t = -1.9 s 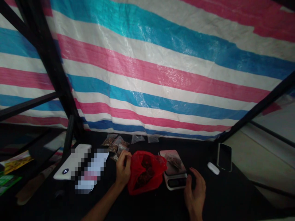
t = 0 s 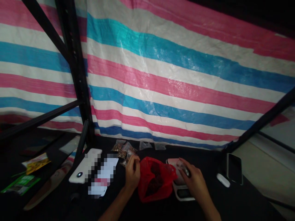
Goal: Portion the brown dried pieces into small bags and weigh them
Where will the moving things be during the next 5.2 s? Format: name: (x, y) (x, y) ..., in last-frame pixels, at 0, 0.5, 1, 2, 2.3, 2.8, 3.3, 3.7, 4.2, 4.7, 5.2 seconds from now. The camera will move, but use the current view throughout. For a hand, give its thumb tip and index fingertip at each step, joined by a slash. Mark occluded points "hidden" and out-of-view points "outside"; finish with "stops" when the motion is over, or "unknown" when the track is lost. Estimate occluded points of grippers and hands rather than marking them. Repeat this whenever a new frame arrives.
small clear zip bag of brown pieces: (183, 168) (184, 173) (184, 173) (184, 166) (165, 170) (185, 164) (182, 170) (182, 170) (182, 168) (161, 163) (146, 158)
left hand: (138, 159)/(140, 163) (135, 157)/(137, 157) (134, 157)/(132, 153) (134, 157)/(134, 155) (134, 157)/(135, 155) (134, 157)/(136, 157) (135, 157)/(136, 157) (134, 157)/(135, 157) (137, 158)/(138, 159) (158, 169)/(158, 164) (144, 153)/(146, 154)
right hand: (179, 170)/(177, 159) (208, 178)/(202, 172) (208, 179)/(200, 175) (180, 164)/(179, 162) (165, 172)/(159, 167) (178, 164)/(177, 157) (197, 170)/(196, 164) (195, 171)/(192, 167) (181, 168)/(181, 159) (161, 167)/(162, 156) (149, 155)/(149, 154)

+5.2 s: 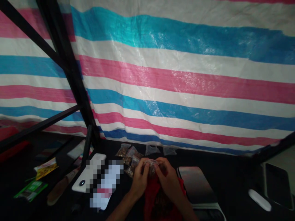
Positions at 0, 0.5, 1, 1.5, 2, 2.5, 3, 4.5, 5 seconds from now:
left hand: (149, 161)/(152, 162) (147, 164)/(152, 166) (147, 164)/(152, 165) (150, 166)/(154, 166) (149, 166)/(152, 165) (152, 167)/(156, 167) (153, 166)/(155, 168) stops
right hand: (155, 164)/(155, 163) (156, 166)/(157, 170) (157, 166)/(157, 167) (159, 166)/(157, 167) (161, 165)/(160, 167) (158, 166)/(157, 168) stops

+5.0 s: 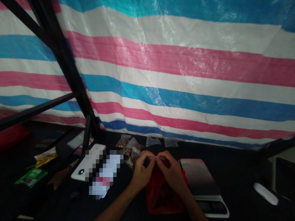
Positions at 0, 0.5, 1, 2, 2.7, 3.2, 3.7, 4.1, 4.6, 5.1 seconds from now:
small clear zip bag of brown pieces: (154, 161) (148, 157) (139, 155) stops
small clear zip bag: (153, 142) (153, 142) (151, 142) (150, 154) (149, 158) (152, 165) (151, 159) (150, 162) (151, 159) (156, 161)
red plastic bag of dried pieces: (164, 192) (164, 192) (164, 192) (162, 184) (164, 187) (164, 185) (164, 181) (165, 188) (161, 191) (160, 191)
left hand: (154, 156)/(155, 161) (146, 151)/(149, 151) (136, 147)/(138, 143) (153, 155)/(154, 147) (154, 161)/(154, 149) (155, 179)/(163, 162) (152, 169)/(156, 156) (152, 169)/(155, 157) (156, 170)/(156, 151) (153, 171)/(162, 153)
right hand: (156, 157)/(157, 159) (161, 154)/(160, 149) (152, 151)/(149, 148) (165, 162)/(158, 159) (165, 167)/(164, 170) (170, 181)/(162, 172) (168, 177)/(162, 173) (172, 187)/(161, 184) (165, 183)/(158, 178) (160, 160)/(158, 152)

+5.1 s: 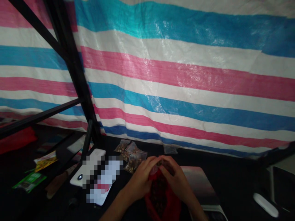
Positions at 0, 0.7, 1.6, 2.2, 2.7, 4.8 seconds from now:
small clear zip bag: (155, 168) (151, 167) (156, 168) (143, 160) hidden (143, 181)
red plastic bag of dried pieces: (162, 195) (162, 195) (162, 195) (162, 195) (162, 195) (157, 182)
small clear plastic scoop cup: hidden hidden hidden (163, 167) (159, 172) (161, 178)
left hand: (152, 178)/(161, 159) (157, 172)/(154, 153) (155, 177)/(157, 160) (147, 159)/(148, 155) unknown
right hand: (160, 166)/(157, 158) (161, 170)/(155, 158) (162, 169)/(155, 162) (166, 166)/(162, 164) (163, 170)/(159, 167) (163, 186)/(157, 180)

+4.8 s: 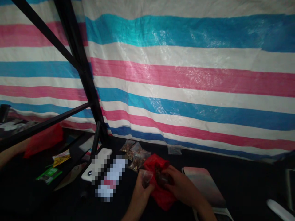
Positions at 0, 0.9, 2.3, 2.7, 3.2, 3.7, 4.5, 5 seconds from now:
small clear zip bag: (147, 179) (151, 170) (152, 176) (149, 172) (148, 173) (151, 172) (147, 176) (144, 169)
red plastic bag of dried pieces: (161, 181) (163, 178) (167, 179) (164, 181) (163, 180) (161, 178) (161, 178) (165, 173)
small clear plastic scoop cup: (164, 177) (164, 167) (168, 170) (164, 173) (162, 172) (157, 170) (169, 167) (168, 161)
left hand: (156, 181)/(153, 174) (153, 170)/(154, 169) (154, 182)/(151, 162) (157, 175)/(156, 162) (156, 170)/(155, 161) (155, 172)/(154, 169) (150, 172)/(149, 174) (153, 172)/(148, 168)
right hand: (167, 185)/(160, 178) (164, 173)/(160, 164) (172, 174)/(165, 168) (171, 178)/(163, 171) (165, 176)/(159, 171) (160, 174)/(154, 165) (170, 167)/(164, 163) (169, 165)/(164, 159)

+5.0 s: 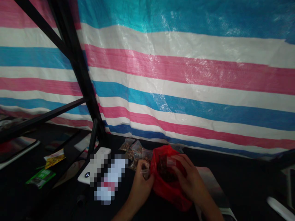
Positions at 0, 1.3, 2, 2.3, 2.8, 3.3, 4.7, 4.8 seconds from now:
small clear zip bag: (146, 171) (151, 175) (153, 174) (152, 175) (152, 176) (149, 171) (150, 173) (151, 173)
small clear plastic scoop cup: (171, 162) (167, 171) (159, 169) (162, 166) (169, 173) hidden hidden hidden
left hand: (156, 173)/(151, 169) (160, 182)/(157, 174) (158, 173)/(157, 169) (158, 174)/(158, 171) (156, 181)/(155, 175) (157, 180)/(154, 171) (156, 173)/(153, 166) (157, 174)/(154, 164)
right hand: (173, 166)/(167, 159) (171, 178)/(164, 169) (165, 175)/(154, 167) (168, 170)/(160, 161) (175, 178)/(164, 172) (172, 181)/(164, 176) (156, 182)/(154, 181) (159, 176)/(158, 179)

